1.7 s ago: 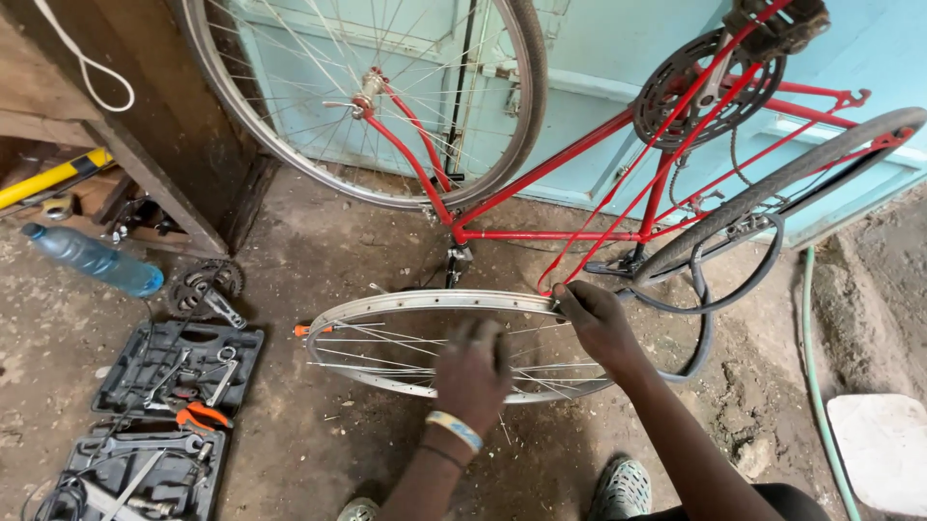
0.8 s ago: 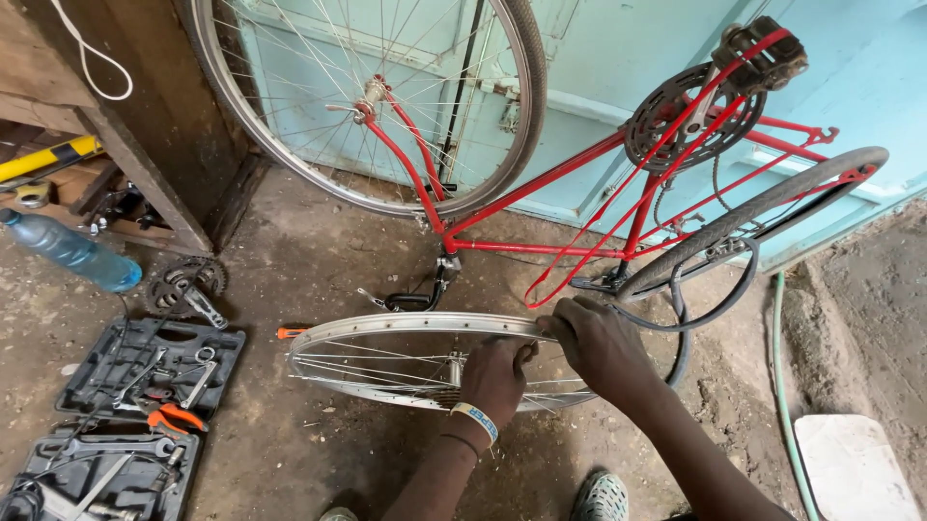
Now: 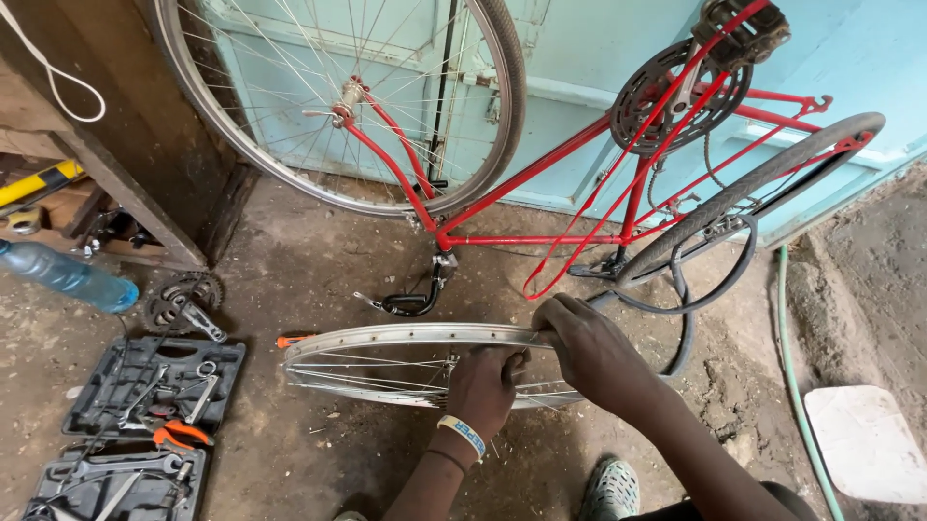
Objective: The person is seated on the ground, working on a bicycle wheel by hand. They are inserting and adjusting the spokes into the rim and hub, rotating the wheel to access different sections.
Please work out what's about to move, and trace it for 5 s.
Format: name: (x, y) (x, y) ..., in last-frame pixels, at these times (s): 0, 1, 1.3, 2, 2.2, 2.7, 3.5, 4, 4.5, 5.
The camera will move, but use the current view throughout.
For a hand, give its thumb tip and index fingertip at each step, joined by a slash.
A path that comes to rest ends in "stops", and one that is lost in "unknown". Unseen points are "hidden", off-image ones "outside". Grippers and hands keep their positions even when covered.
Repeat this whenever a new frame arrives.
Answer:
left hand: (515, 358)/(525, 369) (514, 365)/(527, 373) (515, 362)/(528, 376) (510, 399)/(532, 405) (511, 368)/(522, 378) (515, 380)/(532, 379) (514, 382)/(538, 380) (508, 382)/(524, 382) (510, 384)/(536, 376) (516, 384)/(534, 379)
right hand: (538, 332)/(543, 335) (530, 329)/(552, 338) (547, 319)/(542, 320) (564, 285)/(559, 302) (548, 297)/(547, 306) (548, 357)/(539, 347) (535, 358)/(558, 379) stops

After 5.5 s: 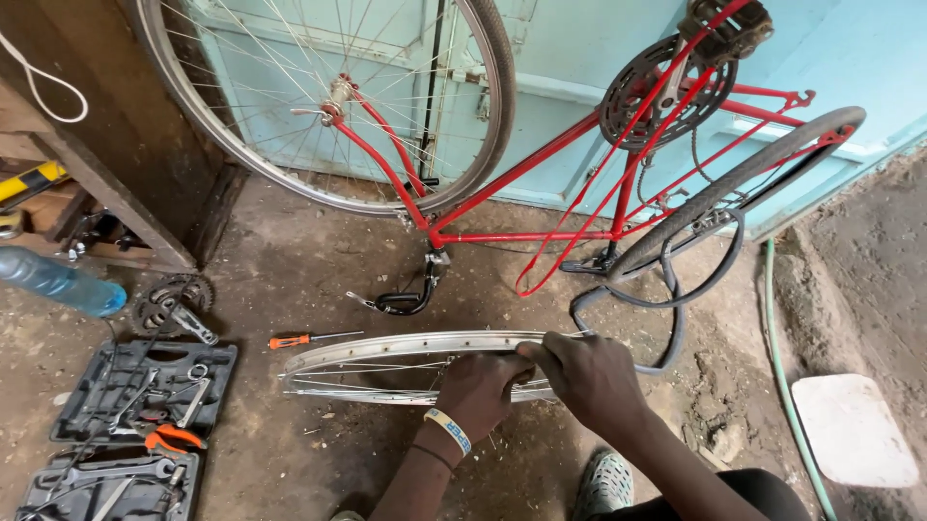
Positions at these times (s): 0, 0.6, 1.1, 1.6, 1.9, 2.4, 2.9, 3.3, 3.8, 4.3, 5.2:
silver spoked bicycle wheel without tire: (437, 369) (444, 359) (437, 342) (426, 347) (428, 350) (424, 385) (399, 406) (403, 389) stops
left hand: (510, 380)/(530, 377) (492, 355)/(509, 354) (472, 329)/(474, 332) (518, 347)/(519, 311) (533, 341)/(459, 313) (529, 357)/(532, 374) (523, 369)/(522, 383) (517, 348)/(519, 369) (510, 372)/(507, 358) (517, 362)/(511, 377) (510, 359)/(504, 380)
right hand: (527, 350)/(554, 366) (574, 347)/(571, 319) (570, 320)/(545, 286) (551, 337)/(544, 283) (544, 340)/(549, 287) (568, 326)/(576, 322) (530, 347)/(548, 360) (526, 345)/(534, 343) (515, 334)/(519, 336) (524, 345)/(525, 340) (520, 334)/(529, 340)

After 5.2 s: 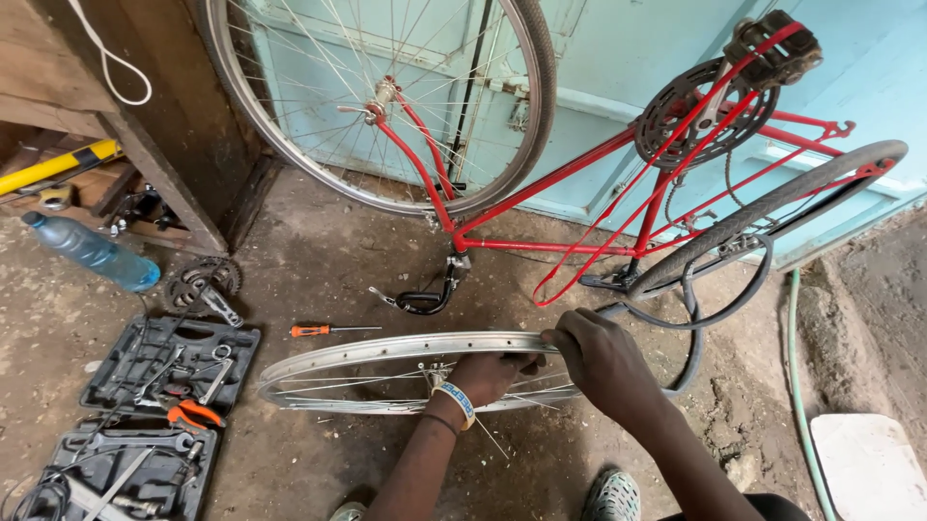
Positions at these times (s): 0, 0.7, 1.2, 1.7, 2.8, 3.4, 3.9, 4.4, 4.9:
left hand: (535, 358)/(527, 379) (529, 377)/(527, 379) (537, 363)/(553, 372) (534, 370)/(543, 388) (540, 372)/(542, 388) (542, 375)/(543, 392) (543, 372)/(546, 388) (545, 371)/(547, 388) (537, 373)/(541, 357)
right hand: (549, 333)/(557, 340) (568, 300)/(561, 306) (567, 314)/(565, 311) (565, 364)/(558, 357) (555, 363)/(578, 369) (561, 363)/(578, 372) (566, 359)/(584, 373) (565, 358)/(582, 370) (592, 336)/(579, 322)

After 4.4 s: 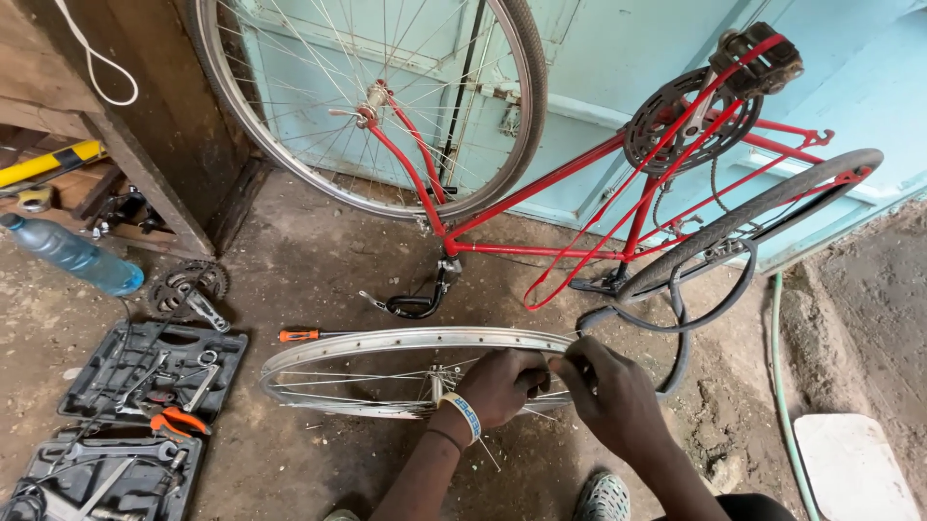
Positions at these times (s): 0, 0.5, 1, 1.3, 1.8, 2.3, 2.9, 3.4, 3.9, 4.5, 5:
silver spoked bicycle wheel without tire: (430, 375) (430, 369) (424, 361) (412, 364) (413, 380) (410, 381) (407, 382) (409, 388) stops
left hand: (538, 375)/(539, 393) (529, 378)/(533, 361) (458, 311)/(451, 316) (505, 371)/(505, 341) (526, 367)/(533, 386) (526, 376)/(533, 388) (525, 374)/(537, 381) (528, 377)/(533, 387) (525, 382)/(530, 388) stops
right hand: (558, 362)/(574, 374) (584, 341)/(571, 327) (572, 334)/(555, 320) (558, 337)/(539, 319) (571, 357)/(556, 327) (560, 350)/(566, 365) (566, 357)/(567, 355) (564, 352)/(570, 360) (573, 363)/(569, 362) (572, 368)/(571, 362) (567, 359)/(577, 371)

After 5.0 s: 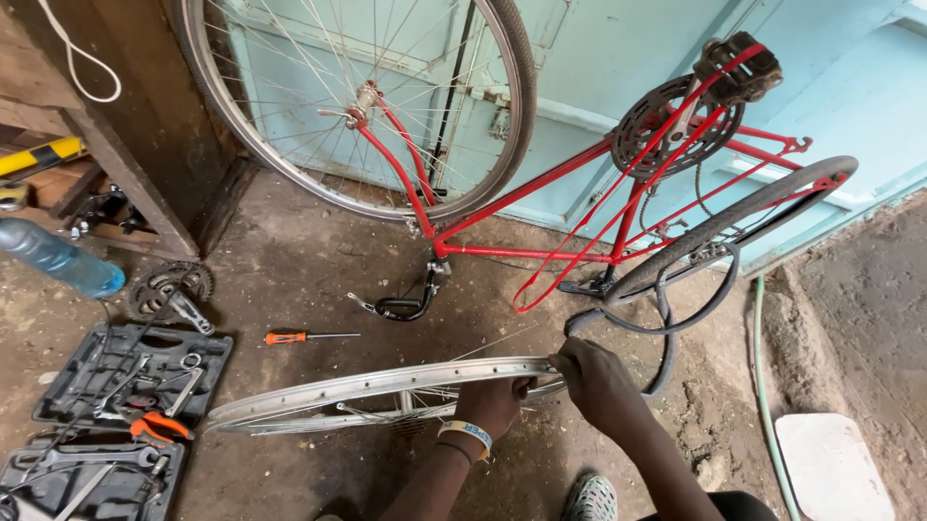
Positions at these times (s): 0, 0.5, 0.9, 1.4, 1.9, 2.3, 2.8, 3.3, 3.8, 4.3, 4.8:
left hand: (516, 385)/(516, 394) (515, 387)/(515, 394) (512, 387)/(514, 392) (512, 399)/(524, 409) (512, 404)/(524, 411) (516, 400)/(526, 408) (520, 400)/(523, 407) (507, 424)/(514, 438) (510, 409)/(506, 421) (507, 405)/(519, 411) (502, 404)/(525, 412)
right hand: (555, 360)/(565, 372) (553, 359)/(566, 370) (582, 347)/(579, 359) (587, 373)/(584, 375) (571, 380)/(571, 378) (574, 381)/(569, 389) (550, 333)/(544, 342) (563, 317)/(556, 323) (557, 378)/(552, 377) (544, 400)/(539, 399) (545, 398)/(539, 397)

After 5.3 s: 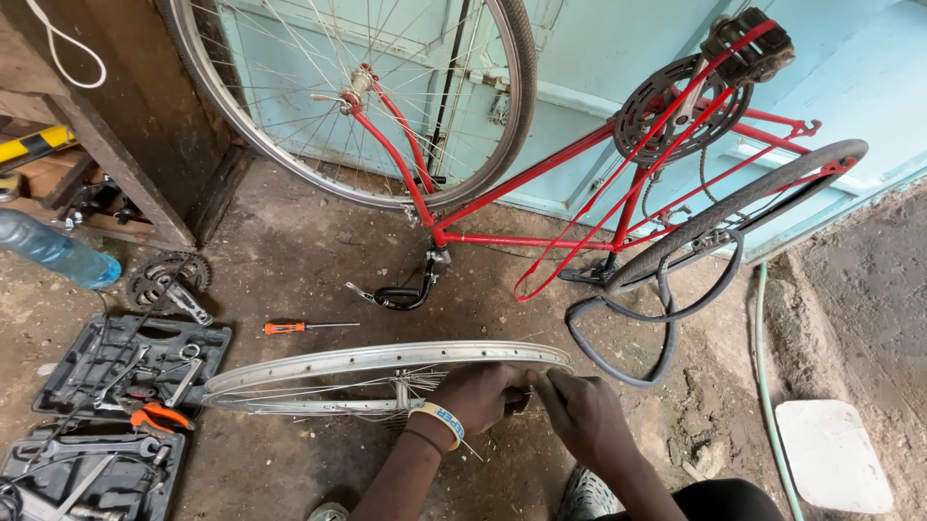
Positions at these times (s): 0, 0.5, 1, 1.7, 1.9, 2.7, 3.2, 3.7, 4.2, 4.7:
silver spoked bicycle wheel without tire: (394, 381) (395, 382) (394, 379) (396, 380) (399, 376) (398, 395) (436, 426) (411, 388) (414, 376) (411, 380)
left hand: (516, 400)/(519, 403) (518, 401)/(513, 410) (518, 396)/(523, 394) (520, 397)/(520, 402) (512, 387)/(510, 400) (517, 386)/(512, 365) (524, 375)/(553, 363) (525, 354)/(526, 373) (545, 354)/(542, 372) (551, 356)/(542, 379)
right hand: (533, 381)/(553, 411) (531, 388)/(546, 390) (537, 378)/(557, 406) (538, 381)/(559, 410) (579, 358)/(580, 375) (559, 365)/(553, 342) (549, 364)/(547, 345) (554, 336)/(554, 343) (545, 343)/(564, 353) (563, 354)/(555, 351)

